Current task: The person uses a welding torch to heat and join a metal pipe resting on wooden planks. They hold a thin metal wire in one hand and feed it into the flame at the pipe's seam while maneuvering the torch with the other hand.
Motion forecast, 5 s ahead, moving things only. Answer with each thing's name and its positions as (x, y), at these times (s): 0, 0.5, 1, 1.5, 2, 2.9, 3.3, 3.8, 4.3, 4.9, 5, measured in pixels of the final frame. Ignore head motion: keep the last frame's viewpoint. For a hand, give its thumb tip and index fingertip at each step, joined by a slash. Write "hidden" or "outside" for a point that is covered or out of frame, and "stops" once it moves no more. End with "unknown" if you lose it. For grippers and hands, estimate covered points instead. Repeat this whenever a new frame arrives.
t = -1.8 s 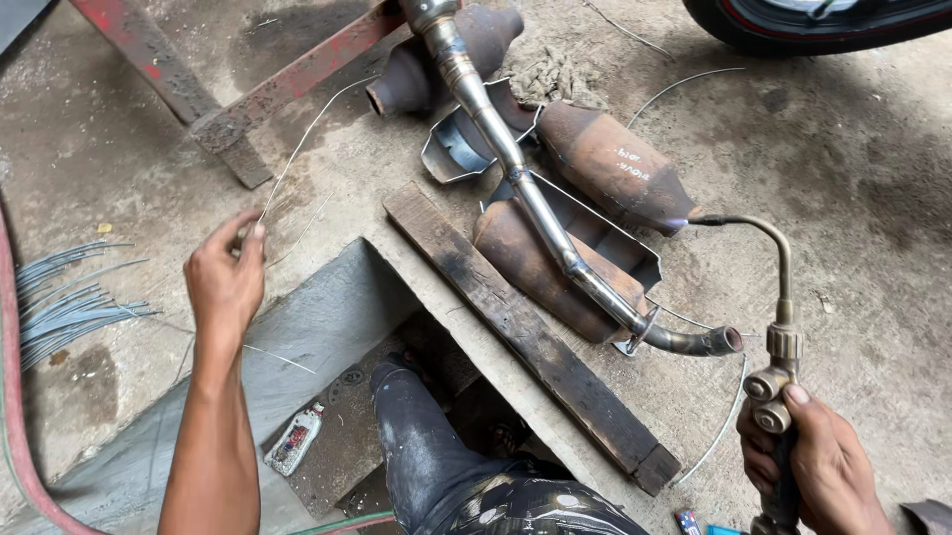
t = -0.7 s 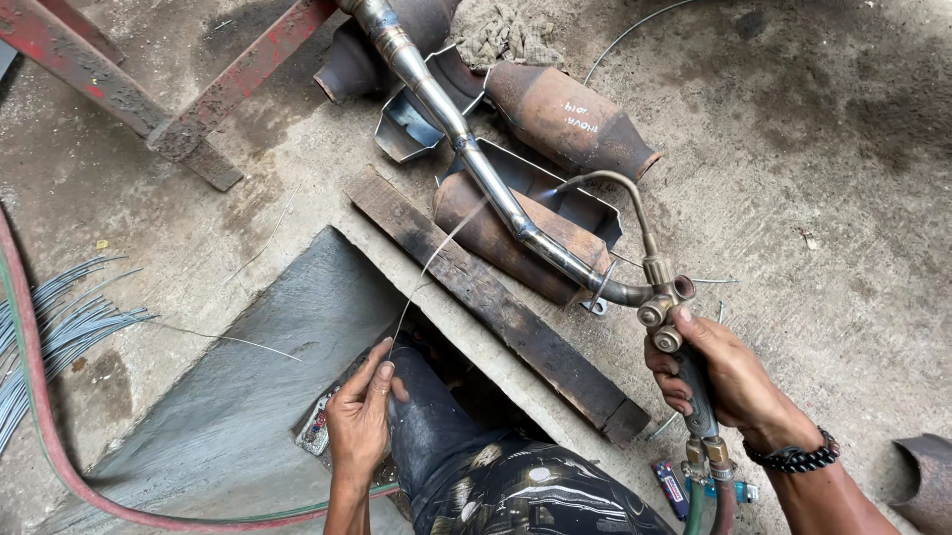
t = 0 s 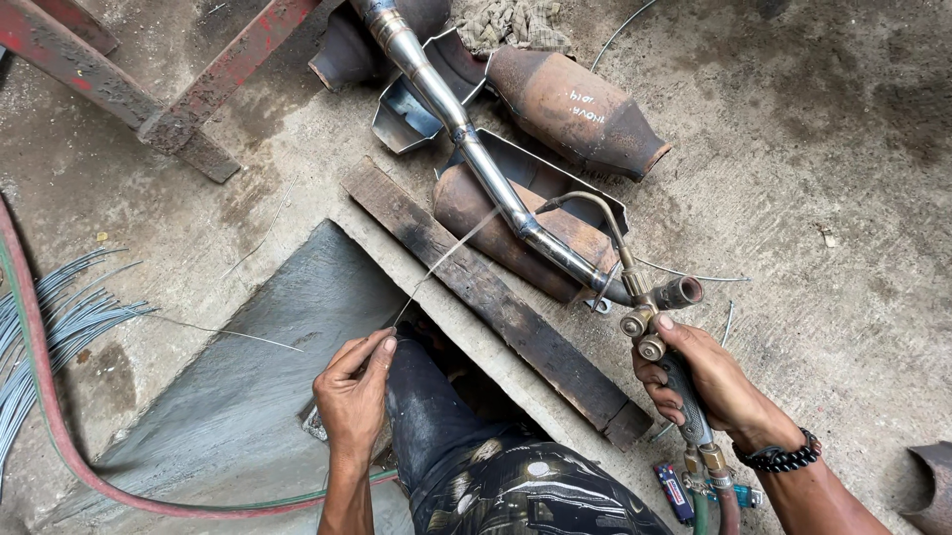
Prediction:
right hand: (657, 320)/(652, 359) (648, 323)/(648, 350) (642, 323)/(642, 354) (641, 315)/(630, 354) stops

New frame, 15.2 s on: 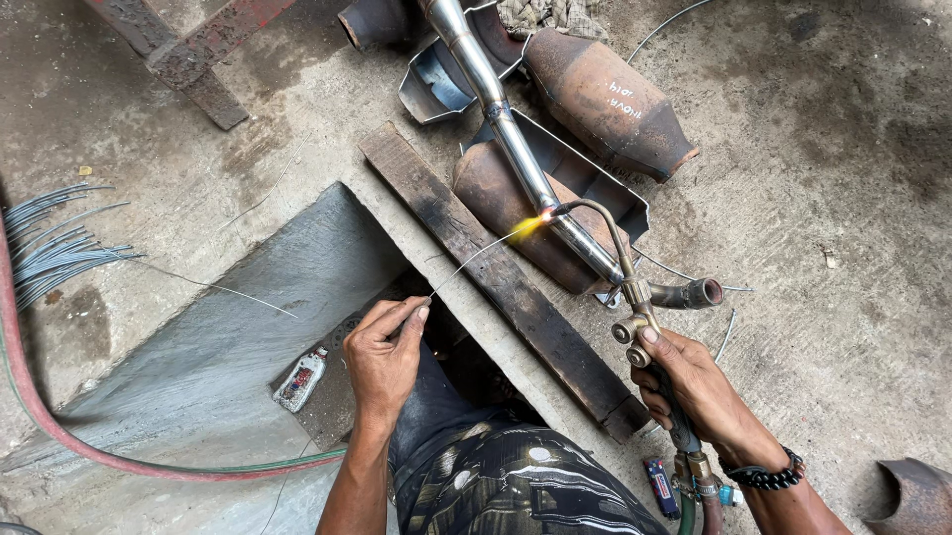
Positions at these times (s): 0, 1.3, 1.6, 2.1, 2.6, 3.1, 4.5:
brass gas welding torch: (638, 327) (635, 327) (637, 336) (681, 371) (644, 346) (621, 329) (636, 167)
thin metal filler wire: (461, 266) (457, 263) (437, 258) (385, 261) (362, 248) (335, 229) (408, 129)
left hand: (422, 308)/(427, 296) (417, 308)/(421, 297) (396, 313)/(400, 301) (338, 337)/(349, 316) (318, 318)/(324, 305) (273, 287)/(280, 271) (341, 181)/(350, 173)
right hand: (641, 333)/(645, 365) (636, 332)/(641, 363) (647, 339)/(634, 371) (688, 395)/(652, 382) (651, 381)/(629, 347) (625, 360)/(609, 334) (659, 174)/(620, 204)

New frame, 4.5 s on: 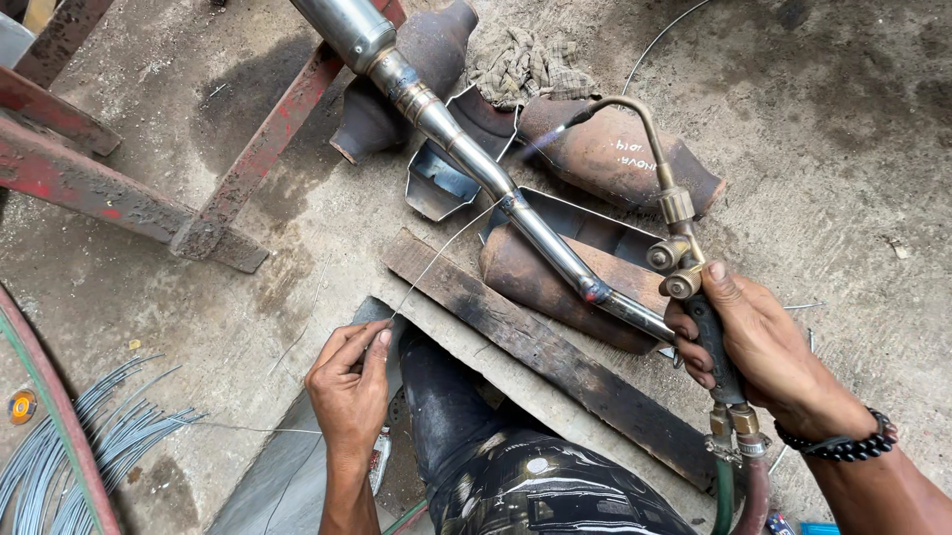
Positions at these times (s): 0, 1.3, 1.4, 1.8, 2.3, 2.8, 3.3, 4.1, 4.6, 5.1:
brass gas welding torch: (680, 257) (632, 286) (629, 292) (616, 289) stops
left hand: (381, 333)/(387, 322) (386, 315)/(388, 306) (387, 315)/(390, 305) (387, 313)/(390, 303) (388, 311)/(392, 301) stops
right hand: (709, 264)/(671, 296) (648, 325)/(642, 343) (651, 309)/(636, 349) (630, 307)/(628, 347) stops

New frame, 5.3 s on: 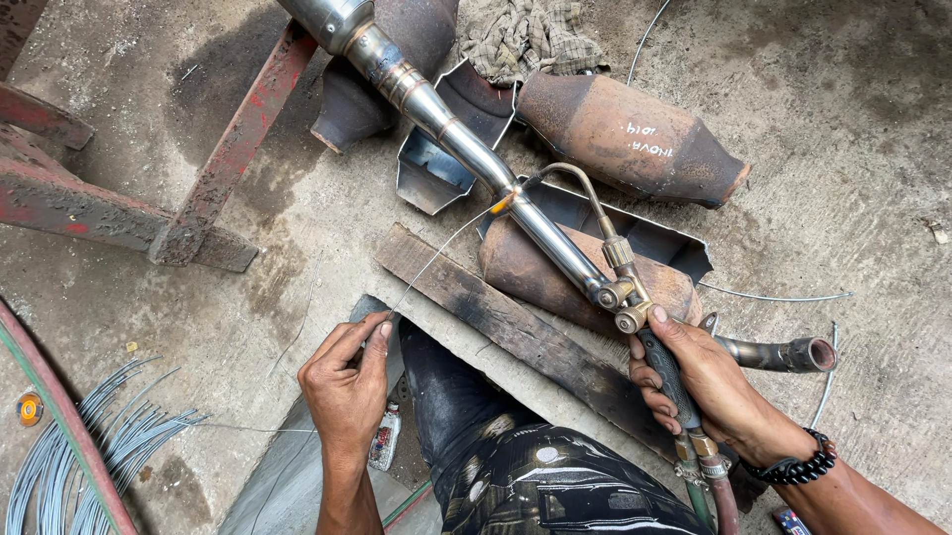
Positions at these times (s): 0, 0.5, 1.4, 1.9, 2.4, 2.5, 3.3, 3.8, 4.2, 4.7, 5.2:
brass gas welding torch: (626, 294) (626, 295) (759, 335) (751, 338) (748, 327) (747, 329) (744, 331) stops
thin metal filler wire: (434, 256) (434, 255) (400, 265) (402, 264) (403, 265) stops
left hand: (384, 324)/(389, 314) (385, 324)/(387, 312) (353, 353)/(356, 337) (355, 351)/(358, 335) (357, 348)/(360, 333) (358, 348)/(361, 332) stops
right hand: (650, 311)/(635, 355) (650, 311)/(635, 352) (771, 339)/(728, 308) (781, 356)/(707, 350) (762, 341)/(724, 347) (771, 335)/(696, 319) (755, 335)/(710, 315) (749, 336)/(706, 316) stops

